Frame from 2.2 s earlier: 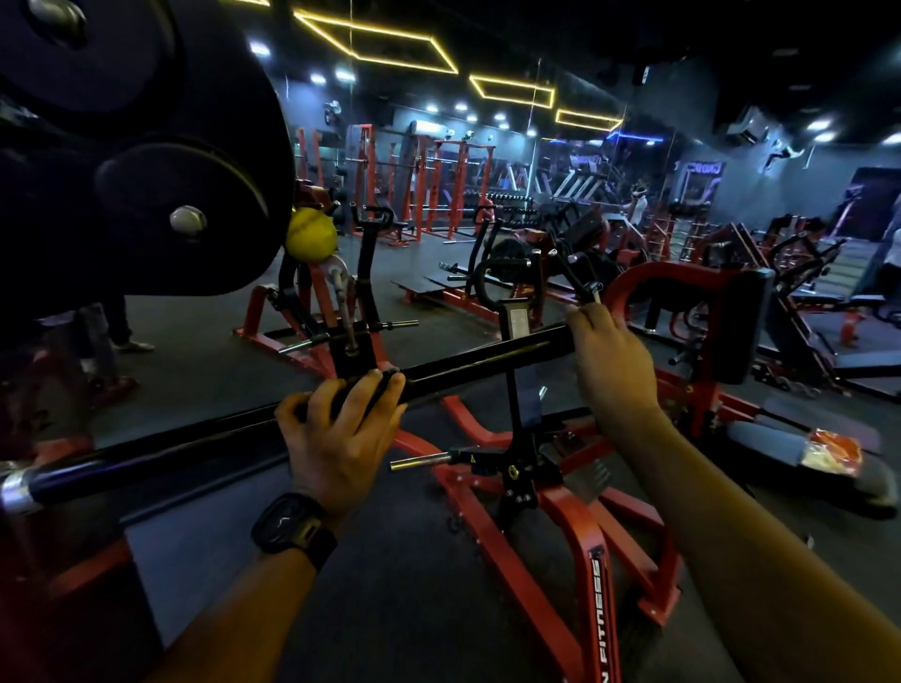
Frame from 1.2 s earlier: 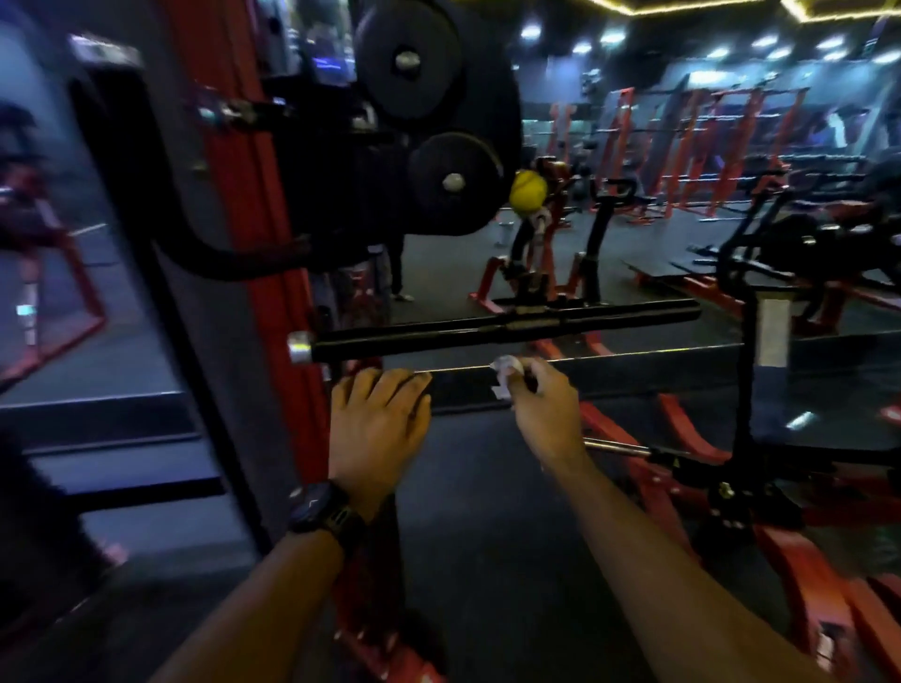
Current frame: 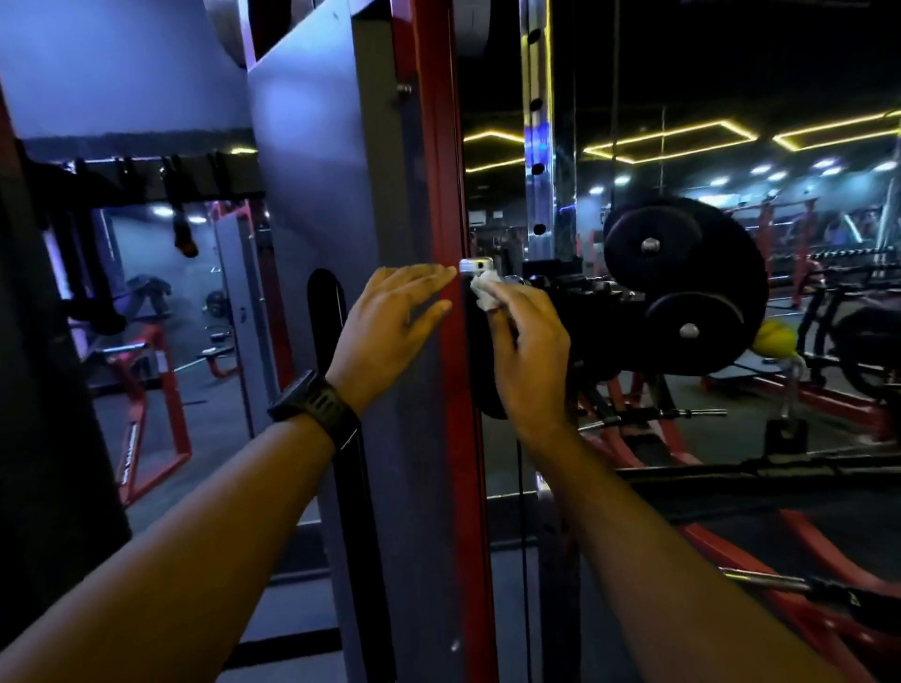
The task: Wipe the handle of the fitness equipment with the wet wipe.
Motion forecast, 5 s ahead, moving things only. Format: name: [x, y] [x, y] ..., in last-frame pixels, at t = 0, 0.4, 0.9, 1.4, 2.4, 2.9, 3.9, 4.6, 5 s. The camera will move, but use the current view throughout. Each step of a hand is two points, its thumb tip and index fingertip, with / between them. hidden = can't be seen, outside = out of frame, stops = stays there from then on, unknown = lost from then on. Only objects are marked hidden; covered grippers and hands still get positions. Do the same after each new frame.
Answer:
crumpled white wet wipe: [486, 289] [475, 318] [481, 383] [491, 344] [524, 389] [514, 407] [507, 317] [522, 388] [529, 381]
left hand: [445, 302]/[450, 265] [455, 301]/[466, 262] [459, 302]/[467, 260] [465, 325]/[471, 270] [466, 327]/[469, 273] [467, 326]/[471, 273] [465, 326]/[469, 276] [467, 333]/[468, 286] [467, 335]/[468, 286]
right hand: [495, 298]/[489, 278] [491, 330]/[483, 314] [487, 385]/[484, 366] [495, 364]/[493, 356] [533, 388]/[525, 391] [511, 404]/[503, 413] [500, 320]/[489, 321] [522, 397]/[518, 392] [529, 391]/[527, 389]

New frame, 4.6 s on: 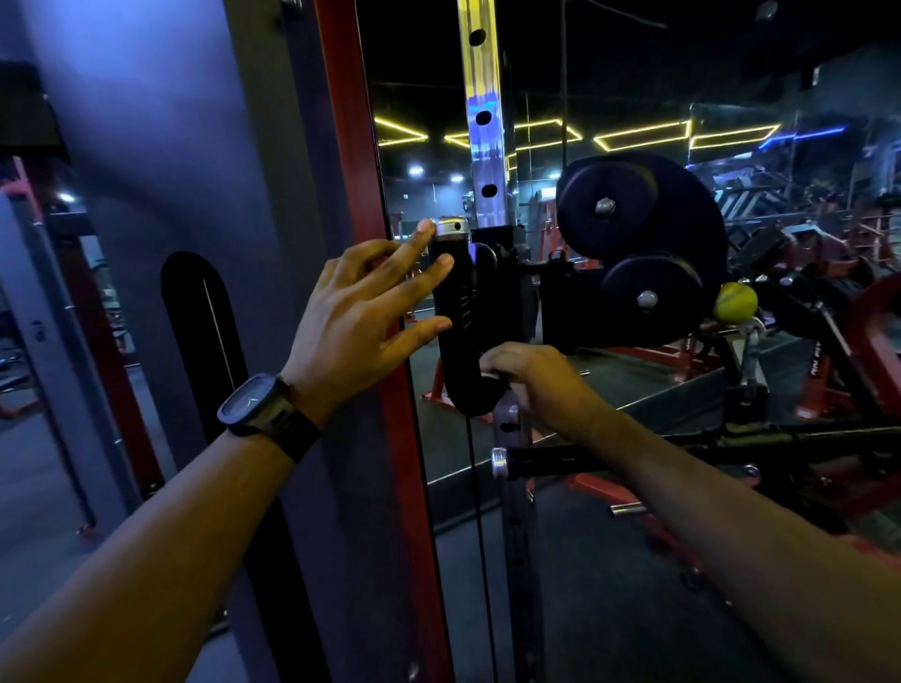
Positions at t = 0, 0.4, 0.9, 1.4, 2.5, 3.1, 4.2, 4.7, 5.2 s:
crumpled white wet wipe: [490, 375] [493, 366] [498, 413] [475, 422] [435, 286] [481, 260] hidden [512, 401] [501, 409]
left hand: [441, 315]/[436, 255] [442, 318]/[437, 254] [444, 330]/[439, 263] [442, 325]/[439, 262] [421, 282]/[420, 221] [440, 318]/[440, 259] [452, 342]/[446, 274] [455, 348]/[448, 285] [455, 358]/[453, 298]
right hand: [493, 385]/[484, 380] [495, 378]/[489, 376] [492, 397]/[486, 384] [458, 417]/[455, 393] [449, 289]/[450, 257] [469, 272]/[451, 261] [488, 385]/[477, 390] [507, 388]/[493, 384] [482, 403]/[478, 372]

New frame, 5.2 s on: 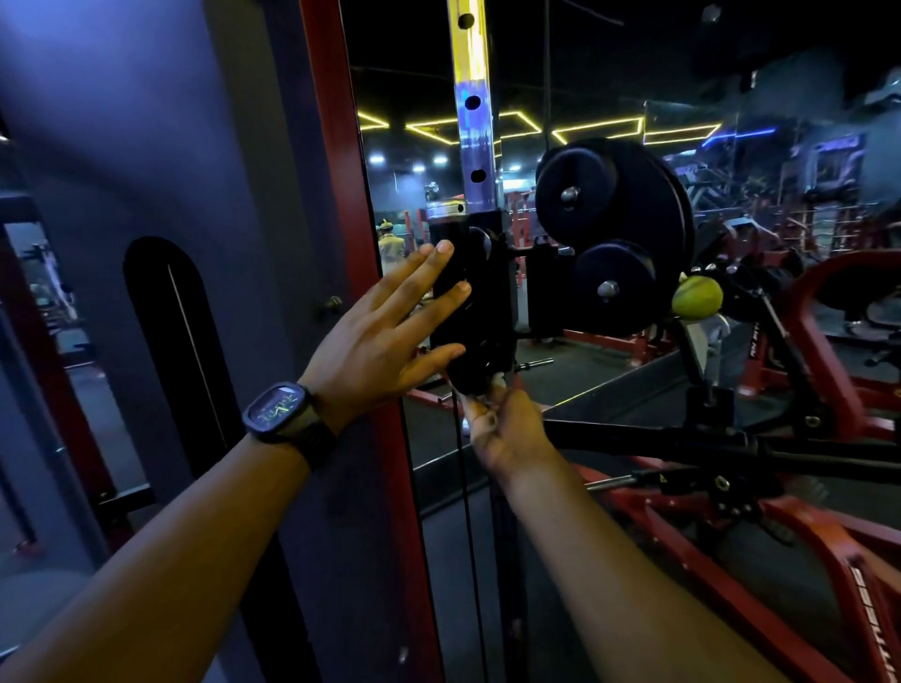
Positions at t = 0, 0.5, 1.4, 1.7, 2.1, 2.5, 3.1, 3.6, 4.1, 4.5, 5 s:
crumpled white wet wipe: [493, 390] [460, 397] outside hidden hidden hidden hidden hidden hidden hidden hidden
left hand: [454, 339]/[452, 281] [423, 370]/[432, 325] unknown
right hand: [474, 385]/[469, 355] [460, 404]/[439, 389] outside unknown

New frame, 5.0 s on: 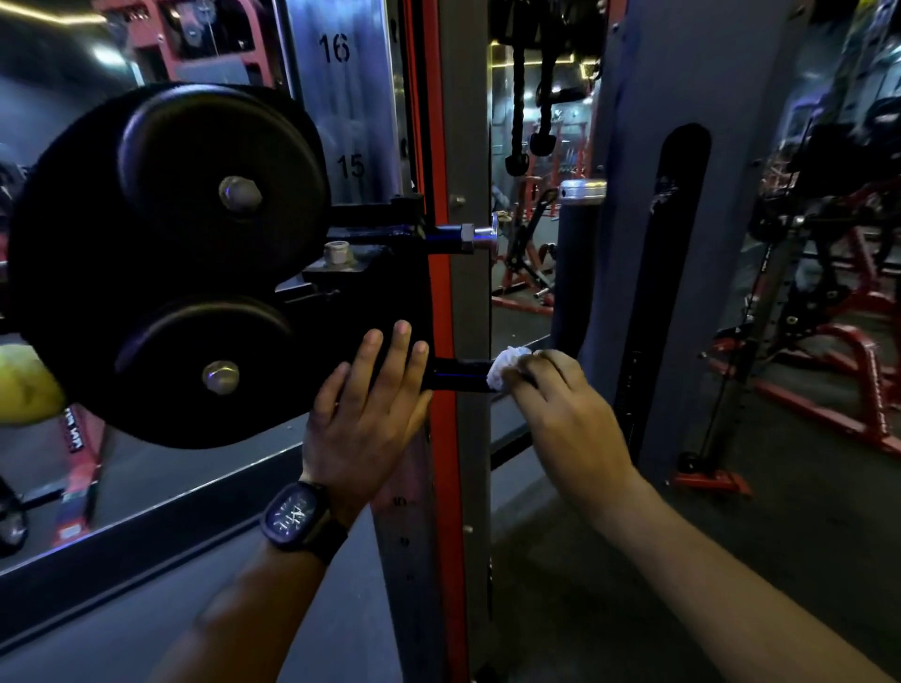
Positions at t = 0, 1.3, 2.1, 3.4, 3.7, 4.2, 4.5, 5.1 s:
crumpled white wet wipe: [507, 366] [568, 265] [603, 207] [563, 378] [484, 402] [469, 394] [468, 381] [468, 360]
right hand: [524, 390]/[508, 363] [584, 279]/[583, 236] [607, 226]/[614, 201] [539, 396]/[541, 386] [489, 403]/[495, 394] [473, 389]/[468, 384] [465, 359]/[445, 349] [485, 360]/[473, 355]

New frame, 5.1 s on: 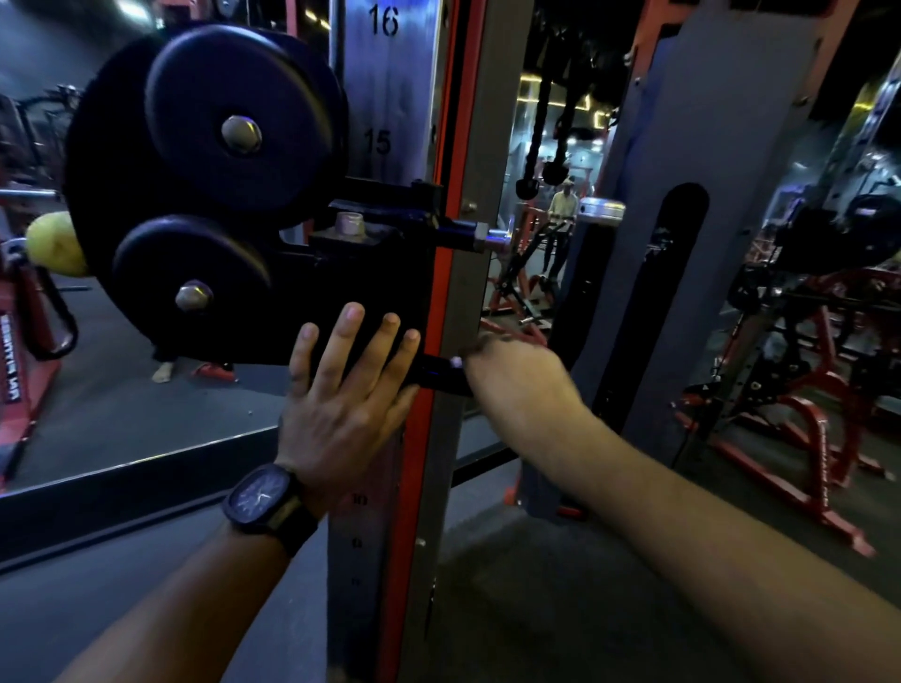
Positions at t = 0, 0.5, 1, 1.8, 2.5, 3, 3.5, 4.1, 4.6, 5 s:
crumpled white wet wipe: [458, 362] [542, 304] [563, 259] [536, 335] [488, 365] [431, 407] [422, 439] outside hidden hidden
left hand: [405, 372]/[396, 323] [402, 376]/[394, 324] [402, 376]/[394, 322] [405, 374]/[394, 324] [404, 372]/[394, 324] [403, 377]/[396, 329] [346, 457]/[353, 400] outside unknown
right hand: [476, 364]/[463, 358] [560, 329]/[559, 318] [583, 281]/[566, 253] [553, 340]/[539, 323] [476, 410]/[477, 376] [424, 403]/[421, 395] [426, 427]/[410, 457] outside unknown

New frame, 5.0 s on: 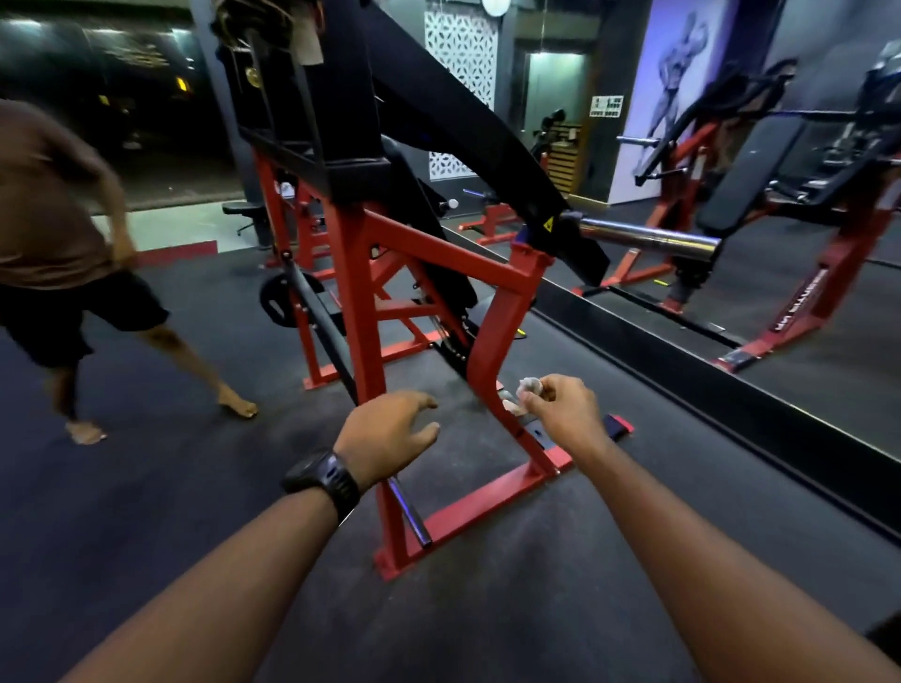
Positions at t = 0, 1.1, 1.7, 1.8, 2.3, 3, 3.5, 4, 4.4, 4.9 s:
crumpled white wet wipe: [525, 393] [842, 318] [861, 278] [827, 263] [723, 244] [593, 227] [560, 226] [566, 239] [560, 254] [557, 248]
left hand: [439, 419]/[438, 396] [786, 309]/[786, 310] [806, 249]/[802, 250] [781, 243]/[777, 244] [697, 242]/[690, 242] [593, 232]/[584, 233] [570, 231]/[561, 234] [587, 246]/[575, 251] stops
right hand: [522, 390]/[528, 405] [851, 324]/[846, 325] [862, 275]/[853, 281] [836, 264]/[826, 268] [726, 244]/[724, 247] [595, 226]/[594, 225] [562, 227]/[560, 227] [570, 239]/[564, 240] [562, 254]/[559, 251] [562, 251]/[559, 249]

